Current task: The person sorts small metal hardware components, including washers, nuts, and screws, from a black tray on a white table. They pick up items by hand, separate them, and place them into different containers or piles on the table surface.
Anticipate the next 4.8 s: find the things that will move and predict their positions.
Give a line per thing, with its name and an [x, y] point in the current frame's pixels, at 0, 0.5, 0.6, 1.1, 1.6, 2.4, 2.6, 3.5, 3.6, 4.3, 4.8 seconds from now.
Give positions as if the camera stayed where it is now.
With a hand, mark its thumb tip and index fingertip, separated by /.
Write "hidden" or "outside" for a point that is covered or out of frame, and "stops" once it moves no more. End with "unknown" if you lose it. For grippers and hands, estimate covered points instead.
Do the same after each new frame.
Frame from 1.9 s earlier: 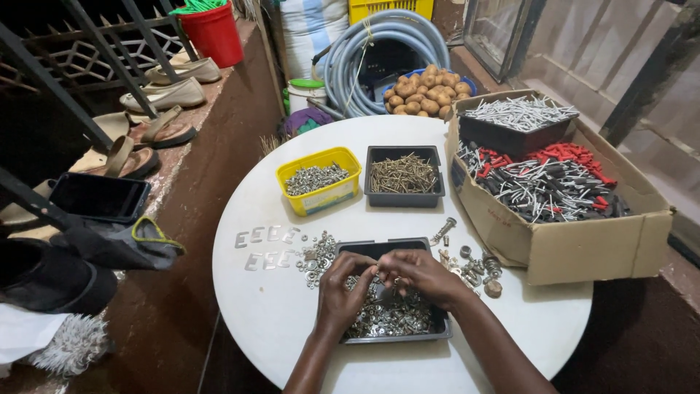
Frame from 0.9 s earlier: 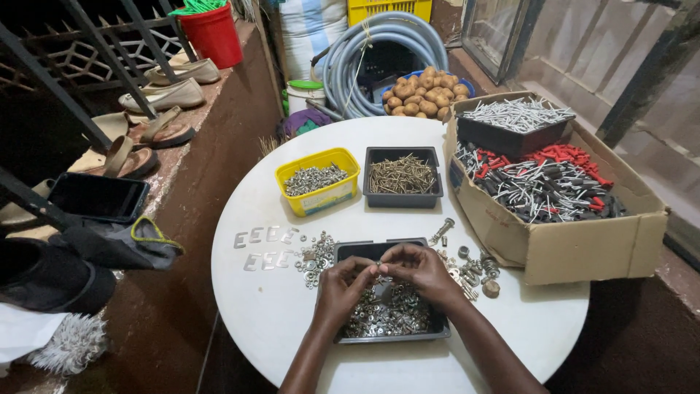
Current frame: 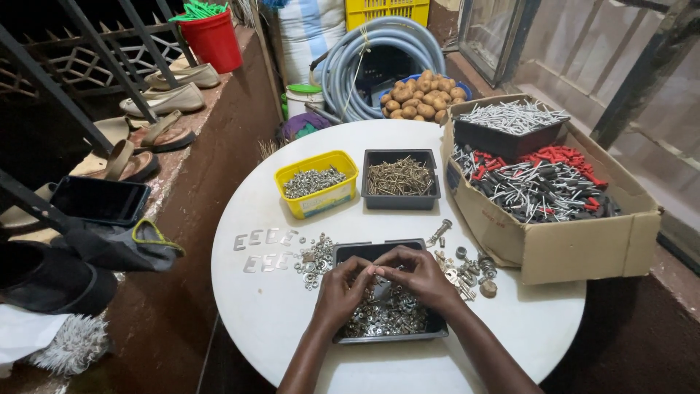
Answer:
right hand: [376, 271]/[374, 269] [378, 274]/[373, 268] [373, 273]/[374, 271] [378, 275]/[378, 267] [378, 264]/[376, 283] [382, 270]/[382, 282] [387, 268]/[382, 276] [381, 271]/[380, 279] [384, 268]/[379, 273] [381, 266]/[378, 282] [382, 261]/[378, 283]

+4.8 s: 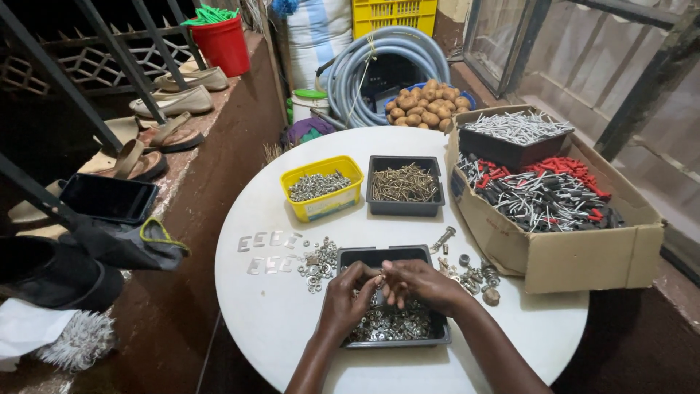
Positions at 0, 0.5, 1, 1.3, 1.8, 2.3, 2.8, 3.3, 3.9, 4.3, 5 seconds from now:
small silver screw: [382, 276] [380, 276] [378, 276] [372, 274] [378, 279] [377, 278] [379, 276] [379, 278] [283, 269] [286, 189] hidden
small silver nut: [385, 275] [384, 276] [381, 281] [382, 283] [382, 286] [381, 283] [384, 281] [384, 281] [326, 246] hidden hidden
left hand: [377, 279]/[377, 282] [378, 282]/[379, 279] [374, 273]/[380, 291] [371, 268]/[369, 300] [379, 275]/[381, 287] [378, 272]/[385, 285] [378, 271]/[381, 285] [379, 279]/[381, 287] [282, 257]/[286, 249] [292, 195]/[290, 189] [354, 240]/[354, 228]
right hand: [386, 266]/[381, 288] [385, 277]/[384, 282] [384, 285]/[384, 285] [384, 284]/[385, 285] [383, 288]/[383, 285] [382, 286]/[382, 283] [386, 283]/[386, 283] [386, 282]/[385, 280] [330, 249]/[332, 246] [343, 236]/[344, 228] [365, 272]/[367, 270]

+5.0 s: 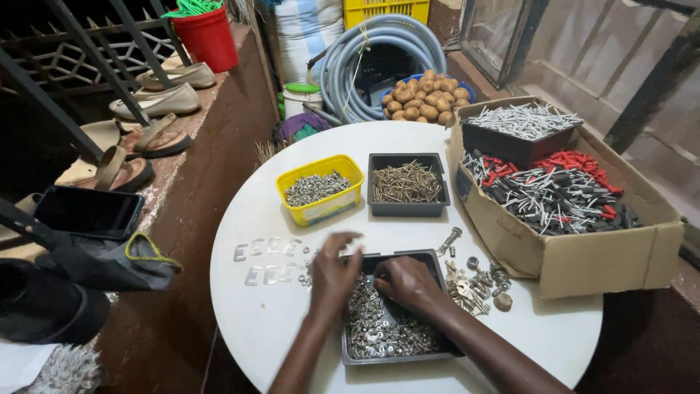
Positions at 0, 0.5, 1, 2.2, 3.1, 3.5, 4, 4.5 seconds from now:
left hand: [361, 249]/[361, 236] [367, 284]/[368, 265] [382, 291]/[377, 272] [380, 287]/[380, 282] stops
right hand: [372, 281]/[374, 278] [379, 289]/[374, 280] [383, 284]/[382, 280] [379, 283]/[380, 289] [383, 282]/[382, 292] [385, 274]/[383, 293] [384, 282]/[382, 289] [384, 280]/[382, 291]

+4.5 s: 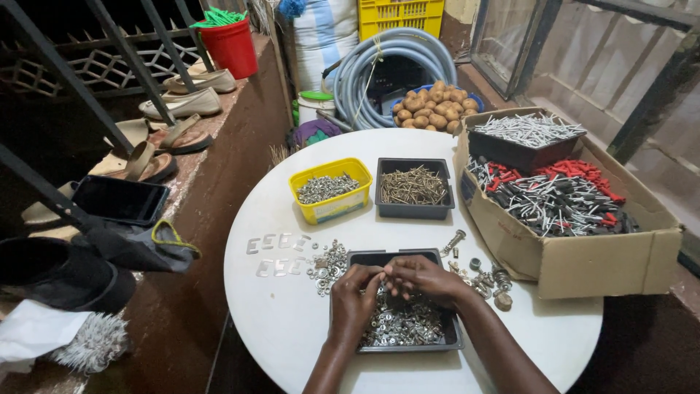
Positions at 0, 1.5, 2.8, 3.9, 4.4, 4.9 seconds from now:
right hand: [388, 269]/[385, 280] [387, 267]/[384, 284] [387, 267]/[382, 275] [388, 272]/[385, 264] [390, 256]/[384, 277] [386, 270]/[381, 271]

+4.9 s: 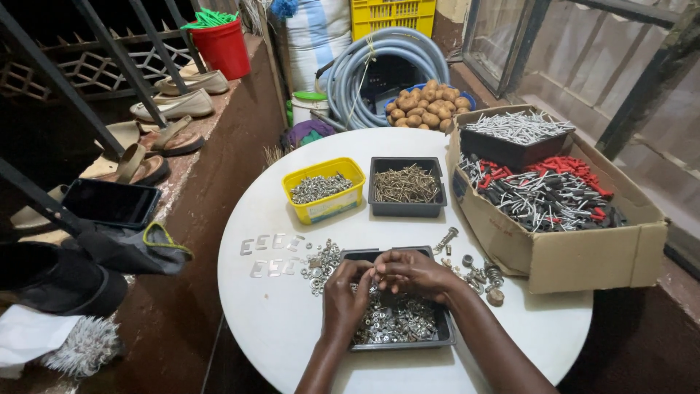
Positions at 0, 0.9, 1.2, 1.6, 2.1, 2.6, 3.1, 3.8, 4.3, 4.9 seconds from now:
short silver screw: [376, 268] [369, 217] [339, 175] hidden hidden hidden hidden hidden hidden hidden
small metal nut: [373, 270] [316, 268] [316, 268] hidden hidden hidden hidden hidden hidden hidden
handful of small silver screws: hidden hidden hidden hidden hidden hidden hidden [355, 277] [356, 255] [353, 257]
left hand: [371, 273]/[370, 269] [317, 278]/[316, 275] [322, 277]/[320, 266] [323, 276]/[319, 263] [359, 264]/[360, 253] [356, 250]/[364, 249] [338, 259]/[343, 246] [346, 261]/[361, 254] [348, 244]/[359, 232] [333, 239]/[356, 232]
right hand: [379, 269]/[375, 270] [369, 214]/[368, 215] [340, 171]/[341, 171] [379, 198]/[378, 197] [392, 273]/[390, 266] [386, 248]/[388, 254] [389, 276]/[392, 272] [368, 257]/[363, 248] [383, 306]/[384, 299] [381, 303]/[379, 297]

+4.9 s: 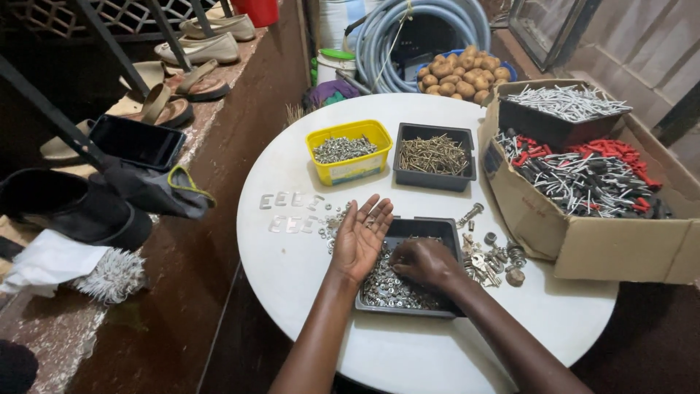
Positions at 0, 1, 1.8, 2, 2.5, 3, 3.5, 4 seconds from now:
handful of small silver screws: [371, 222] [385, 230] [349, 252] [338, 266] [363, 263] [356, 223] [351, 241] [352, 248]
left hand: [352, 201]/[377, 197] [377, 205]/[397, 206] [351, 246]/[357, 225] [344, 261]/[344, 235] [344, 235]/[376, 234] [356, 206]/[364, 197] [351, 228]/[360, 217] [351, 233]/[362, 224]
right hand: [394, 271]/[393, 264] [391, 219]/[392, 210] [408, 266]/[408, 258] [407, 264]/[405, 258] [402, 240]/[405, 235] [384, 283]/[387, 275] [390, 287]/[392, 275] [393, 280]/[394, 270]

